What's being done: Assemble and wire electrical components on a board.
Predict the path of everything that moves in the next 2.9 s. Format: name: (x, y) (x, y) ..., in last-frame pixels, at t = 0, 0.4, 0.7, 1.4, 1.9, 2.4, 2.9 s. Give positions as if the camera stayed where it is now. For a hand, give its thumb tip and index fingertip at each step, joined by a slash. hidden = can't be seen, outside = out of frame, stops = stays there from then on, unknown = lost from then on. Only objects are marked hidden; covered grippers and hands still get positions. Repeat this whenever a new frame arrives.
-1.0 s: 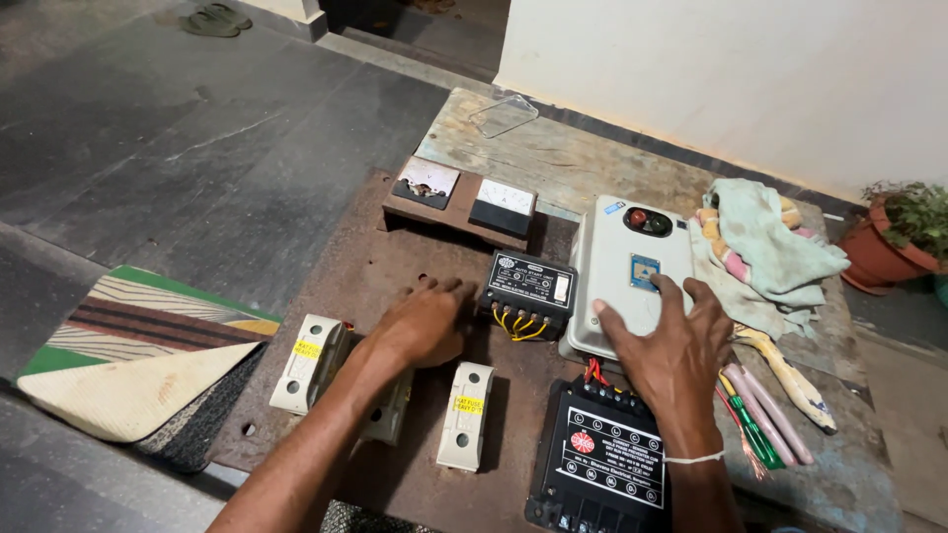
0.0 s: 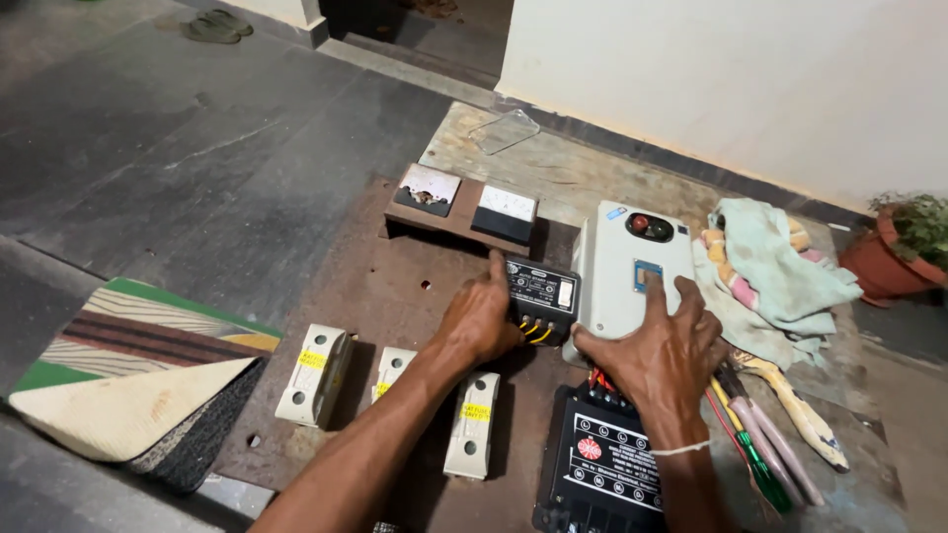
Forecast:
left hand: (513, 337)/(486, 250) (508, 335)/(487, 248) (506, 335)/(485, 239) (490, 331)/(480, 268) (482, 324)/(480, 275) (498, 332)/(475, 268) (509, 323)/(480, 271)
right hand: (579, 338)/(653, 275) (574, 340)/(655, 275) (572, 339)/(650, 277) (565, 346)/(632, 281) (541, 350)/(588, 276) (536, 349)/(584, 277) (519, 359)/(537, 343)

